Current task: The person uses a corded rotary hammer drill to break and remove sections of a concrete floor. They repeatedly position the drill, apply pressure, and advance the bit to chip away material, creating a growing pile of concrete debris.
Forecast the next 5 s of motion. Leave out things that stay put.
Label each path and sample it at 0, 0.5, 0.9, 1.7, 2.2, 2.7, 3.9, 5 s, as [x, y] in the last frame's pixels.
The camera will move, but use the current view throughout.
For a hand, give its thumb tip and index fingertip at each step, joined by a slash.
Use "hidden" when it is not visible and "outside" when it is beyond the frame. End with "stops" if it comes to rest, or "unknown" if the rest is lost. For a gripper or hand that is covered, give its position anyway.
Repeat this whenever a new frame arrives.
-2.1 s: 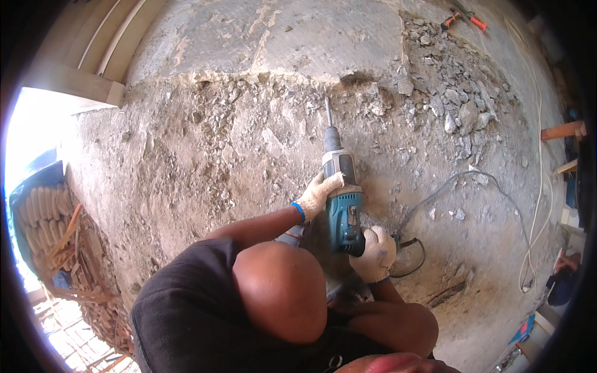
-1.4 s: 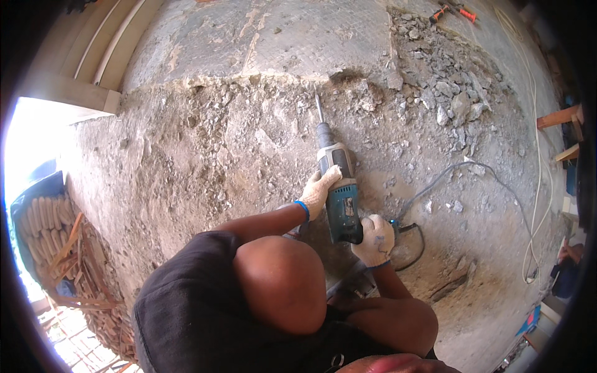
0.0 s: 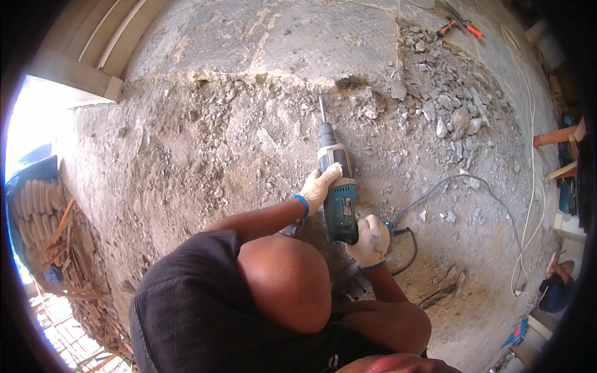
left hand: [339, 165]/[336, 169] [339, 160]/[337, 164] [339, 159]/[339, 162] [340, 157]/[337, 161] [338, 156]/[338, 160] [338, 157]/[337, 160] [337, 154]/[336, 158] [364, 164]/[358, 160]

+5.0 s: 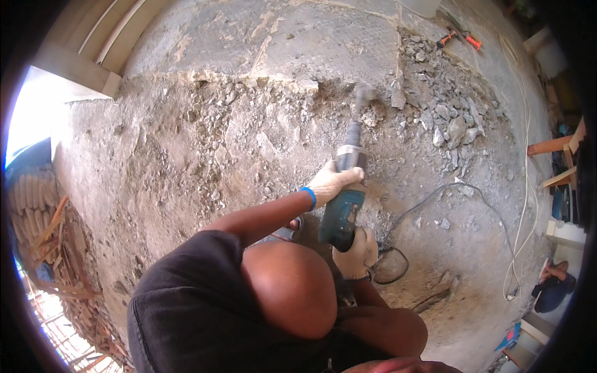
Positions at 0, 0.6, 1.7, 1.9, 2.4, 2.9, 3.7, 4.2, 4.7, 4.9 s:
teal corded rotary hammer drill: [347, 187] [307, 176] [328, 186] [358, 194] [342, 190] [333, 182] [330, 171] stops
large flat concrete chunk: [302, 86] [302, 86] [366, 108] [379, 110] [389, 112] stops
left hand: [363, 171]/[356, 167] [307, 156]/[306, 159] [331, 167]/[327, 169] [372, 178]/[364, 178] [343, 171]/[340, 171] [332, 163]/[335, 167] [330, 152]/[335, 158] [332, 145]/[340, 156] [329, 149]/[336, 159] [328, 151]/[334, 159]
right hand: [341, 236]/[351, 231] [328, 229]/[333, 213] [338, 236]/[347, 225] [353, 245]/[366, 235] [351, 247]/[361, 232] [337, 245]/[351, 232] [337, 232]/[349, 224] [335, 230]/[350, 215] [334, 225]/[346, 220] [332, 226]/[344, 221]

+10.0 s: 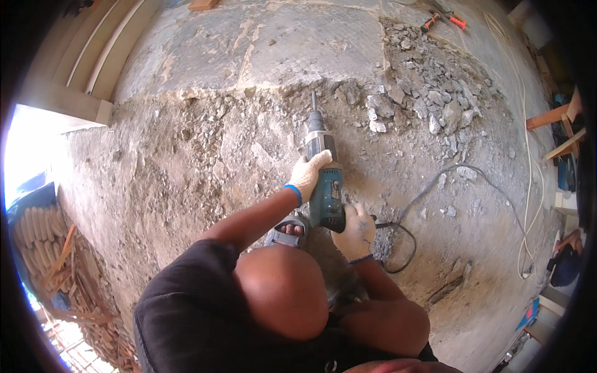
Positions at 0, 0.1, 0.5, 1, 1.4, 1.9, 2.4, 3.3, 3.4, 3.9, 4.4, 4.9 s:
left hand: [329, 152]/[325, 155] [329, 152]/[326, 155] [330, 153]/[326, 156] [327, 150]/[325, 153] [327, 148]/[325, 150] [326, 153]/[323, 155] [325, 153]/[322, 156] [321, 155]/[326, 162] [322, 155]/[328, 160] [325, 154]/[327, 157] [321, 156]/[326, 160] [323, 87]/[314, 70]

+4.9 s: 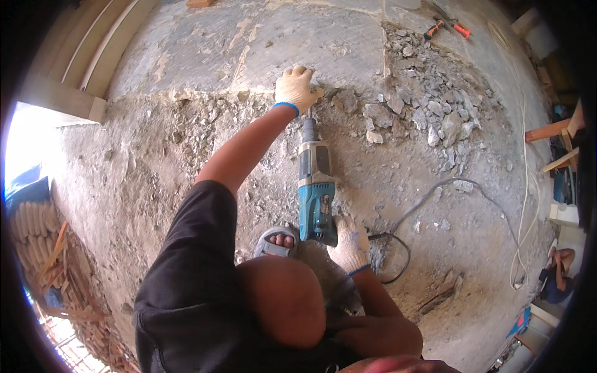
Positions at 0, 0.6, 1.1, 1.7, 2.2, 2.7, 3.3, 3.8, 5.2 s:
small dark gray concrete chunk: hidden hidden [335, 93] [329, 94] [265, 124] [272, 131] stops
left hand: [319, 93]/[311, 75] [289, 75]/[281, 73] [337, 99]/[328, 95] [332, 91]/[322, 88] [283, 120]/[260, 120] [325, 163]/[327, 166] [323, 162]/[324, 168] [318, 161]/[321, 167] [318, 163]/[322, 168]
right hand: [330, 236]/[334, 221] [330, 237]/[333, 219] [331, 236]/[334, 219] [330, 236]/[333, 220] [329, 236]/[334, 221] [341, 233]/[344, 220] stops

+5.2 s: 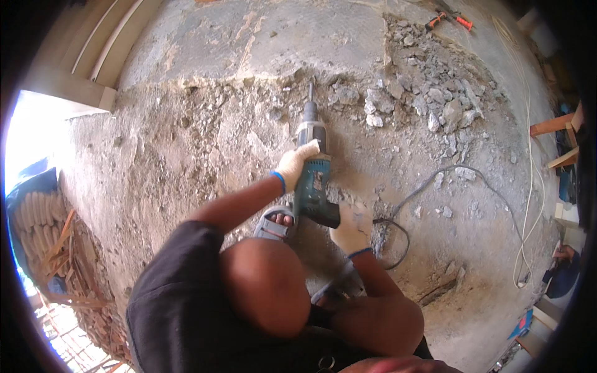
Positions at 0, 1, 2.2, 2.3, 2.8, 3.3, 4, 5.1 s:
teal corded rotary hammer drill: [313, 159] [321, 156] [320, 158] [306, 158] [308, 158] [301, 198] [329, 175] [329, 172]
left hand: [319, 144]/[323, 150] [319, 141]/[326, 149] [315, 143]/[321, 148] [311, 144]/[318, 151] [310, 144]/[317, 150] [300, 182]/[301, 183] [325, 161]/[329, 165] [326, 158]/[331, 163]
right hand: [340, 216]/[342, 209] [346, 214]/[349, 209] [341, 217]/[345, 209] [332, 218]/[336, 214] [332, 221]/[337, 213] [330, 253]/[333, 238] [345, 234]/[346, 217] [346, 228]/[347, 218]

